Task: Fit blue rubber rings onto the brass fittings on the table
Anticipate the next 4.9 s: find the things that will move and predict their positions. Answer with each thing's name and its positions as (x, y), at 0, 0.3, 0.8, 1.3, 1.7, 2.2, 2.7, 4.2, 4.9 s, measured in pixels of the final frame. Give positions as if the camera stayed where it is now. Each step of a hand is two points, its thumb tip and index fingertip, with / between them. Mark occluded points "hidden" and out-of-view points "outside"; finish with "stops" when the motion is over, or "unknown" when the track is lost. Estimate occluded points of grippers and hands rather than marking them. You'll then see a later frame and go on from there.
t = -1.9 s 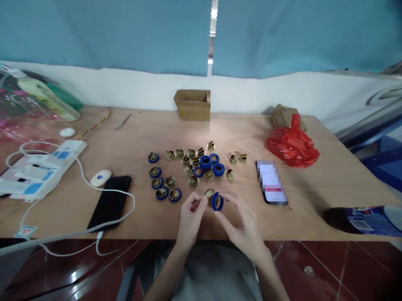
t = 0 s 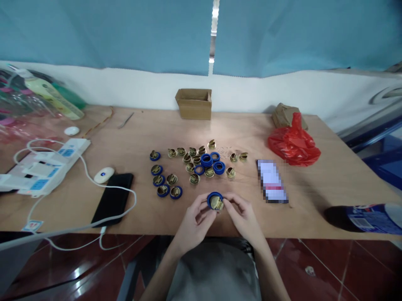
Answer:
brass fitting: (216, 203) (214, 205) (216, 206) (215, 209) (211, 203) (210, 203) (208, 198) (166, 166) hidden
blue rubber ring: (215, 200) (213, 201) (216, 204) (215, 206) (211, 198) (210, 199) (208, 197) (167, 166) hidden
left hand: (216, 208)/(217, 197) (217, 211)/(214, 195) (218, 213)/(218, 194) (208, 203)/(216, 200) (205, 199)/(211, 196) (203, 198)/(208, 197) (204, 196)/(206, 196) (175, 169)/(172, 161) (181, 164)/(179, 162)

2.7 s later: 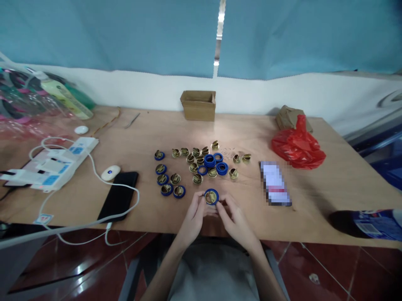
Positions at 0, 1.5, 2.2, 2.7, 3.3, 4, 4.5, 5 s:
brass fitting: (211, 197) (170, 164) hidden hidden hidden (169, 168) stops
blue rubber ring: (211, 196) (171, 164) hidden hidden hidden (169, 170) stops
brass fitting: (175, 179) (175, 179) (176, 178) (177, 178) (189, 176) (197, 191) (210, 192) (212, 194)
blue rubber ring: (222, 168) (222, 168) (222, 168) (222, 168) (223, 167) (226, 181) (210, 192) (212, 193)
left hand: (207, 196)/(208, 195) (179, 168)/(176, 160) (184, 163)/(183, 161) (178, 180)/(177, 175) (192, 181)/(187, 172) (204, 192)/(199, 186) (209, 198)/(206, 183) (205, 194)/(201, 181)
right hand: (218, 202)/(213, 205) (222, 198)/(217, 196) (222, 198)/(216, 196) (223, 196)/(217, 195) (221, 172)/(218, 163) (224, 185)/(225, 174) (210, 199)/(210, 184) (213, 202)/(215, 181)

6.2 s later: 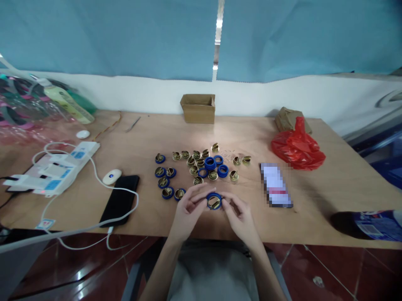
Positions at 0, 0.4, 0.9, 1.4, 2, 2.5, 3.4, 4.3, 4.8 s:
brass fitting: (214, 202) (213, 202) (207, 201) (186, 188) (171, 182) hidden hidden hidden hidden
blue rubber ring: (214, 201) (213, 201) (207, 199) (188, 186) (173, 182) (176, 181) (181, 180) (181, 179) (178, 179)
left hand: (207, 200)/(206, 186) (207, 199)/(205, 186) (205, 198)/(207, 192) (183, 187)/(185, 183) (182, 178)/(177, 176) (192, 182)/(192, 178) (182, 177)/(187, 174) (179, 183)/(182, 180) (198, 185)/(196, 182)
right hand: (223, 202)/(217, 195) (220, 199)/(215, 199) (214, 199)/(209, 195) (187, 239)/(184, 240) (222, 198)/(218, 198) (221, 198)/(217, 200) stops

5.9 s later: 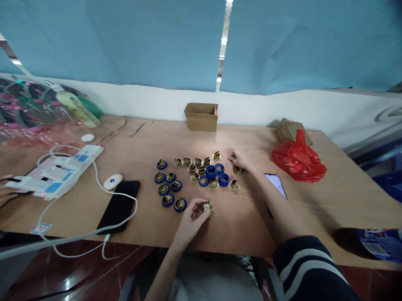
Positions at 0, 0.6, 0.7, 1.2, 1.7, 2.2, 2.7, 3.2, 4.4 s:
brass fitting: (205, 207) (204, 202) (204, 202) (212, 207) (211, 213) (213, 216) (212, 219) (212, 225) (213, 225)
left hand: (210, 210)/(207, 205) (204, 203)/(204, 198) (201, 201)/(205, 197) (212, 210)/(210, 201) (212, 215)/(212, 210) (212, 220)/(214, 210) (208, 217)/(213, 210) (204, 217)/(214, 217) (203, 219)/(213, 222)
right hand: (230, 159)/(232, 162) (234, 161)/(234, 164) (232, 171)/(233, 174) (231, 210)/(228, 215) (225, 209)/(222, 218) (222, 214)/(221, 224) (217, 225)/(219, 231) (215, 235)/(211, 242) (214, 237)/(208, 236)

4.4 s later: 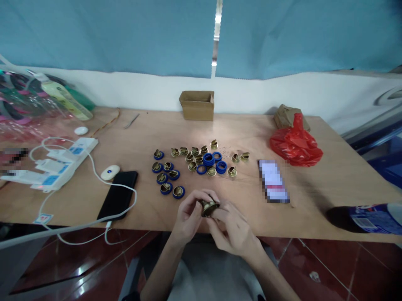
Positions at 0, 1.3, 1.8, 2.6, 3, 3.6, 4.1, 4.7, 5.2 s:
brass fitting: (210, 207) (213, 200) (202, 195) (202, 190) (202, 191) (200, 190) (198, 193) (199, 193) (202, 187)
blue rubber ring: (221, 166) (221, 166) (221, 166) (221, 166) (221, 166) (221, 166) (221, 166) (219, 166) (211, 164)
left hand: (200, 201)/(210, 203) (212, 202)/(212, 193) (207, 197)/(206, 191) (202, 195)/(203, 186) (196, 198)/(203, 187) (200, 195)/(199, 183) (198, 198)/(196, 186) (203, 195)/(200, 186) (209, 190)/(201, 180)
right hand: (211, 218)/(206, 217) (213, 202)/(215, 207) (246, 219)/(244, 206) (219, 201)/(210, 189) (202, 206)/(192, 204) (217, 193)/(210, 190) (216, 193)/(209, 191) (216, 163)/(211, 161) (212, 169)/(211, 171)

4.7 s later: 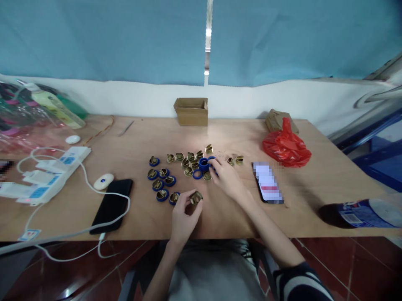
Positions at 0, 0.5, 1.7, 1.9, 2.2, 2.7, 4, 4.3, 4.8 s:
brass fitting: (196, 198) (198, 192) (204, 188) (204, 189) (207, 192) (213, 197) (209, 196) (214, 199) (213, 199)
blue rubber ring: (214, 170) (207, 169) (203, 188) (204, 190) (208, 191) (213, 195) (210, 196) (214, 196) (213, 197)
left hand: (200, 200)/(197, 191) (205, 195)/(197, 185) (202, 194)/(201, 182) (202, 193)/(201, 183) (203, 193)/(203, 186) (209, 196)/(207, 188) (205, 197)/(200, 194) (210, 199)/(204, 195) (208, 200)/(207, 188)
right hand: (211, 168)/(207, 166) (208, 174)/(206, 176) (206, 194)/(200, 181) (206, 195)/(201, 181) (215, 194)/(213, 179) (218, 195)/(212, 195) (213, 200)/(208, 195) (216, 200)/(212, 197) (219, 197)/(216, 201)

